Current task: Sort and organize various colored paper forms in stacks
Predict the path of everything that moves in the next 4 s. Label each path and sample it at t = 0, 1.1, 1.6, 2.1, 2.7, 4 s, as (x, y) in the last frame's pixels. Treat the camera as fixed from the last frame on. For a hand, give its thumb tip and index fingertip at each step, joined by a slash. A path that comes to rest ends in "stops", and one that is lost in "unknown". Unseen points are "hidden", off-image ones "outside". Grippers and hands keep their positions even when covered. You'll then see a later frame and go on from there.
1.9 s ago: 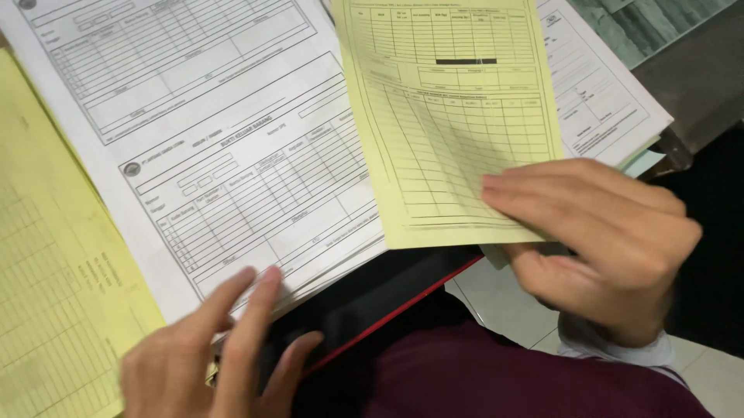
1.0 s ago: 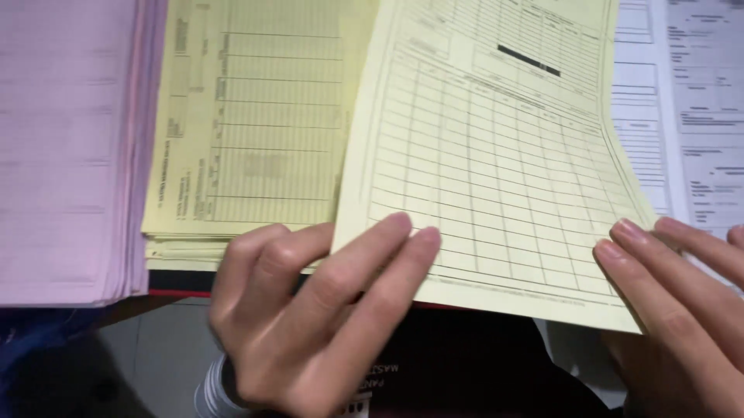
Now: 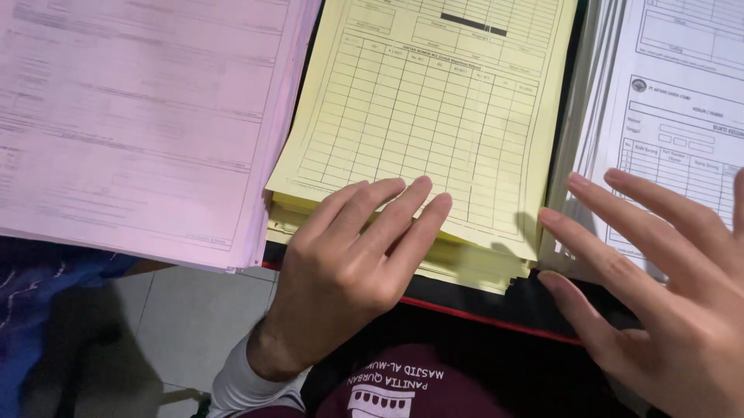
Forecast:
left hand: (426, 206)/(443, 197) (432, 252)/(440, 204) (427, 243)/(440, 208) (414, 234)/(440, 196) (444, 217)/(454, 194) (631, 289)/(666, 286)
right hand: (549, 265)/(548, 211) (431, 153)/(411, 73) (423, 101)/outside (466, 288)/(430, 178) outside/(617, 324) outside

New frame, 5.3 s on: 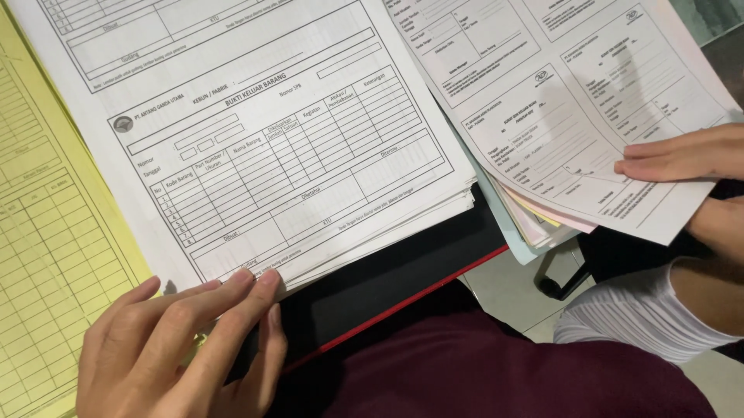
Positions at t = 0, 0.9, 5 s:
white four-panel form: (552, 58) (590, 93) (18, 108)
left hand: (268, 290)/(267, 275) (337, 275)/(373, 232) unknown
right hand: (638, 189)/(625, 167) (683, 189)/(675, 218) (306, 316)/(222, 310)

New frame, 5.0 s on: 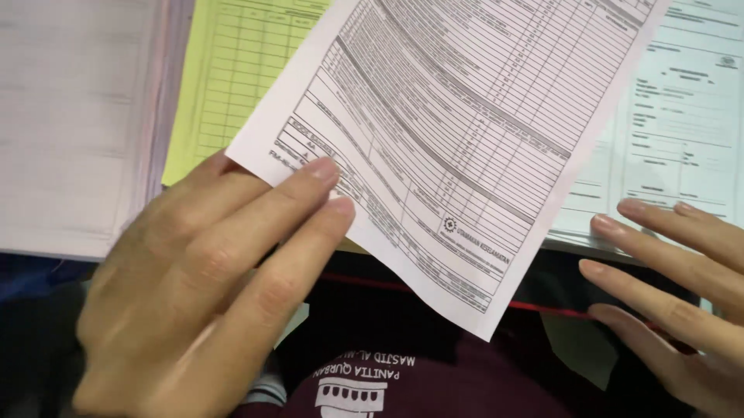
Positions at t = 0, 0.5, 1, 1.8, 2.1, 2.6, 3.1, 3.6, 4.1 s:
pink checklist form: hidden (313, 61) (345, 64) (347, 60) (335, 62) (331, 57) (323, 57) (324, 51) (296, 68)
right hand: (597, 308)/(589, 263) (617, 215)/(555, 169) (490, 209)/(446, 155) (463, 186)/(432, 130) (471, 225)/(424, 141) (381, 186)/(280, 56) (382, 202)/(318, 32) (417, 197)/(356, 53) (546, 344)/(513, 238)

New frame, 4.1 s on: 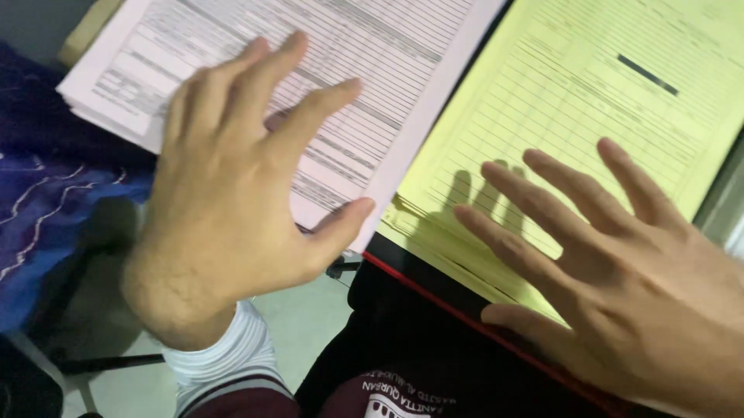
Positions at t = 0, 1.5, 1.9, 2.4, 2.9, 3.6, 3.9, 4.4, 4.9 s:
yellow form with faint table: hidden outside outside outside outside (601, 135) (588, 113) (585, 107) (570, 118)
left hand: (369, 209)/(347, 86) (691, 371)/(734, 360) (682, 363)/(715, 344) outside outside (603, 301)/(607, 315) (557, 286)/(580, 278) (580, 287)/(577, 257) (568, 254)/(562, 236)
right hand: (486, 334)/(458, 198) outside outside outside outside (681, 358)/(646, 323) (630, 315)/(621, 305) (582, 316)/(591, 292) (570, 310)/(578, 270)

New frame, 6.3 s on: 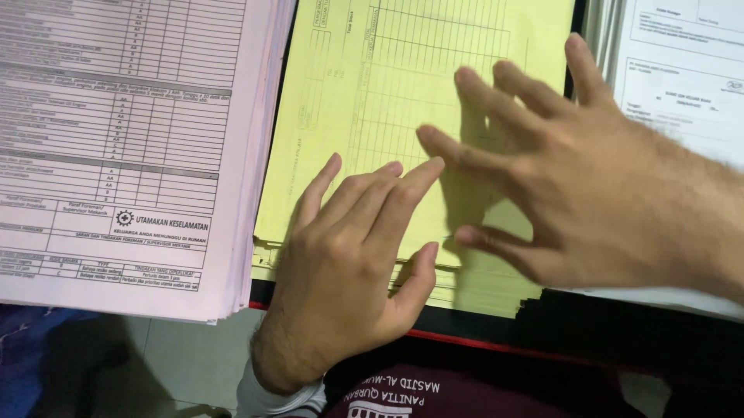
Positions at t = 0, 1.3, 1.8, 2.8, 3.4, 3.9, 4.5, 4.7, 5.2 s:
white Bukti Keluar Barang form: outside outside outside outside outside outside outside outside (742, 211)
left hand: (434, 244)/(436, 166) (651, 312)/(663, 279) (604, 289)/(620, 273) (589, 282)/(601, 259) outside outside outside outside outside

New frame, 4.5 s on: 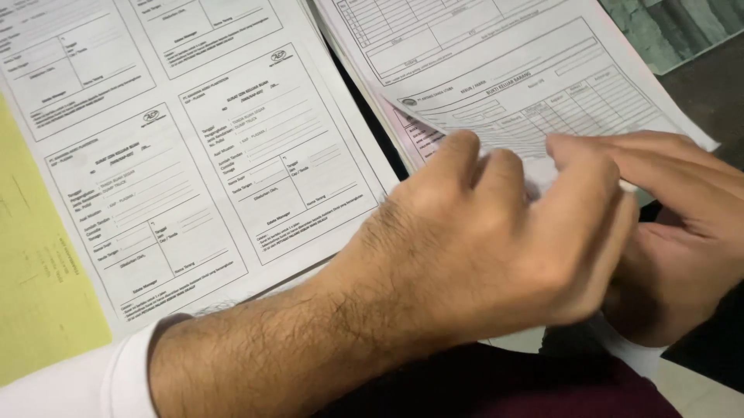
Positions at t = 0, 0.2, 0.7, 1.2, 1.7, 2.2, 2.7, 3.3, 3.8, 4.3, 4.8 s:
white Bukti Keluar Barang form: (500, 64) (465, 68) (286, 188) (148, 151) (143, 121) (128, 113) (123, 109) (120, 111) (94, 99) (97, 96) (124, 100)
left hand: (575, 186)/(554, 183) (518, 271)/(509, 237) outside/(218, 415) outside/(41, 413) (37, 324)/(67, 348) (113, 325)/(98, 337) (95, 305)/(106, 328) (144, 308)/(132, 283) (123, 301)/(126, 276) (145, 287)/(135, 271) (255, 248)/(246, 237)
right hand: (575, 181)/(575, 147) (603, 250)/(594, 177) (498, 319)/(470, 250) (327, 266)/(296, 251) (323, 246)/(272, 236) (262, 277)/(260, 240) (261, 280)/(268, 234) (258, 281)/(262, 234) (255, 280)/(261, 231) (266, 265)/(262, 231) (419, 225)/(407, 174)

